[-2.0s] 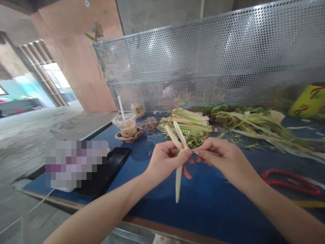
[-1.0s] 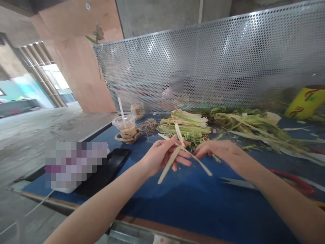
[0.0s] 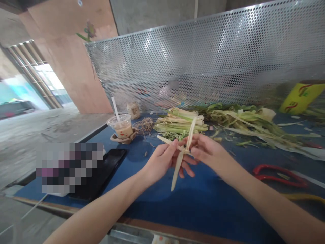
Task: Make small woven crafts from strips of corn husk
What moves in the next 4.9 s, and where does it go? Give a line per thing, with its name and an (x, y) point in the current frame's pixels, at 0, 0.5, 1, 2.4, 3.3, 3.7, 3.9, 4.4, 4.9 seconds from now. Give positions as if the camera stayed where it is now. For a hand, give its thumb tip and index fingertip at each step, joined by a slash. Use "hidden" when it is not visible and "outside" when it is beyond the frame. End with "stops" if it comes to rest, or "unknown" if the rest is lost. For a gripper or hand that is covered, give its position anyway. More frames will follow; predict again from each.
woven corn husk strips: (185, 150) (187, 151) (189, 148) (187, 148) (184, 150) (185, 152) (185, 152) (181, 153) (176, 149)
left hand: (180, 140)/(196, 146) (184, 146)/(184, 136) (180, 141)/(183, 134) (188, 159)/(184, 137) (192, 155)/(192, 143) (194, 156)/(193, 159) (195, 155)/(194, 161) (191, 157)/(189, 156) (183, 146)/(182, 151)
right hand: (190, 146)/(186, 142) (181, 155)/(182, 158) (187, 148)/(186, 151) (191, 142)/(185, 146) (191, 145)/(187, 141) (188, 150)/(186, 150) (188, 149)/(185, 153) (188, 151)/(188, 148) (193, 156)/(196, 169)

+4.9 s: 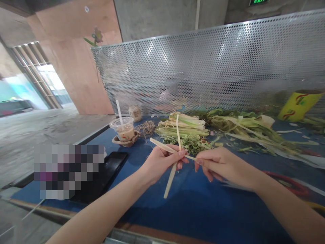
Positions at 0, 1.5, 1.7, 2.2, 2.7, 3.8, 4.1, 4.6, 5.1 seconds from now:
woven corn husk strips: (180, 154) (191, 150) (191, 150) (187, 153) (182, 151) (186, 152) (179, 149) (188, 159) (189, 158)
left hand: (188, 151)/(186, 156) (187, 149)/(189, 152) (187, 149)/(189, 154) (192, 156)/(193, 152) (185, 150)/(185, 148) (189, 154)/(186, 148) (184, 151)/(182, 145) (194, 162)/(194, 161) (195, 162)/(196, 159)
right hand: (197, 161)/(200, 175) (189, 152)/(189, 156) (190, 151)/(189, 154) (192, 153)/(192, 149) (191, 166)/(176, 162) (191, 150)/(193, 156) (195, 155)/(190, 140) (190, 158)/(196, 163) (191, 162)/(197, 166)

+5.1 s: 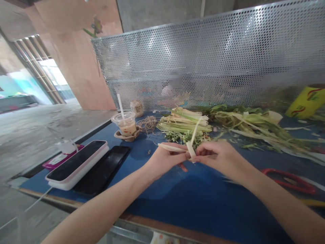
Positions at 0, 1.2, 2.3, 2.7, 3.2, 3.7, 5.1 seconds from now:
woven corn husk strips: (191, 153) (182, 147) (190, 153) (190, 154) (191, 151) (186, 149) (188, 154)
left hand: (197, 157)/(199, 154) (185, 142)/(184, 143) (196, 159)/(195, 153) (196, 161)/(195, 153) (195, 156)/(192, 148) (189, 150)/(186, 146) (192, 154)/(189, 152)
right hand: (193, 157)/(199, 161) (196, 167)/(194, 150) (195, 147)/(198, 152) (195, 149)/(194, 153) (195, 145)/(196, 149) (199, 147)/(201, 130) (196, 157)/(195, 159)

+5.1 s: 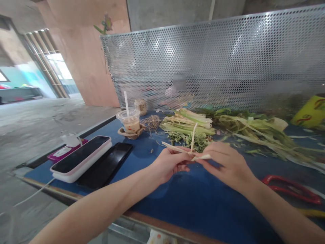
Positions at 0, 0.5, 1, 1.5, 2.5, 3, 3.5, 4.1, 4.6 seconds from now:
woven corn husk strips: (192, 155) (198, 156) (193, 157) (199, 155) (188, 170) (201, 177) (200, 170) (199, 168) (197, 165)
left hand: (197, 155)/(193, 153) (202, 156)/(202, 157) (204, 158)/(200, 162) (203, 155)/(209, 158) (216, 184)/(205, 185) (210, 182)/(209, 184) (207, 173)/(204, 174) (206, 171)/(202, 172) (202, 166)/(200, 169)
right hand: (201, 159)/(200, 161) (198, 153)/(204, 154) (205, 160)/(193, 158) (216, 161)/(203, 157) (195, 175)/(183, 173) (195, 167)/(190, 170) (212, 174)/(202, 177) (212, 177)/(204, 180) (215, 182)/(198, 182)

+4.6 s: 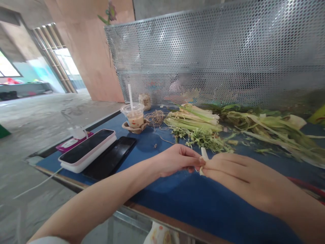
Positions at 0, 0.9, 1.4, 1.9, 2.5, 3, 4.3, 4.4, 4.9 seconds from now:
woven corn husk strips: (203, 161) (203, 153) (201, 149) (194, 141) (204, 148) (211, 144) (209, 139) (207, 141) (205, 154)
left hand: (209, 163)/(206, 166) (202, 149)/(199, 152) (208, 151)/(201, 151) (195, 132)/(191, 143) (197, 147)/(193, 151) (202, 147)/(196, 139) (209, 148)/(205, 138) (212, 154)/(208, 137) (218, 161)/(215, 151)
right hand: (223, 180)/(204, 180) (211, 167)/(206, 170) (213, 164)/(213, 173) (207, 158)/(208, 151) (200, 152)/(201, 160) (205, 147)/(204, 144) (217, 141)/(215, 132) (219, 141)/(214, 135) (211, 144)/(203, 143)

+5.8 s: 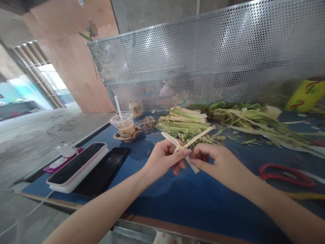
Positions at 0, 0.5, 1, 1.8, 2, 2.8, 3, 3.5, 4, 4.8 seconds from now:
woven corn husk strips: (182, 149) (184, 153) (183, 148) (187, 151) (187, 151) (191, 148) (193, 150) (190, 153) (184, 154) (185, 149)
left hand: (191, 150)/(184, 150) (192, 153)/(187, 161) (179, 136)/(189, 150) (181, 143)/(188, 140) (182, 141)/(189, 140) (191, 160)/(190, 141) (196, 158)/(198, 152) (196, 154)/(196, 159) (195, 160)/(189, 161) (186, 144)/(196, 148)
right hand: (187, 161)/(195, 165) (190, 163)/(203, 177) (191, 160)/(190, 162) (185, 154)/(187, 157) (185, 154)/(187, 158) (192, 144)/(191, 145) (191, 143)/(189, 146) (194, 144)/(186, 144) (190, 164)/(186, 160) (195, 158)/(201, 170)

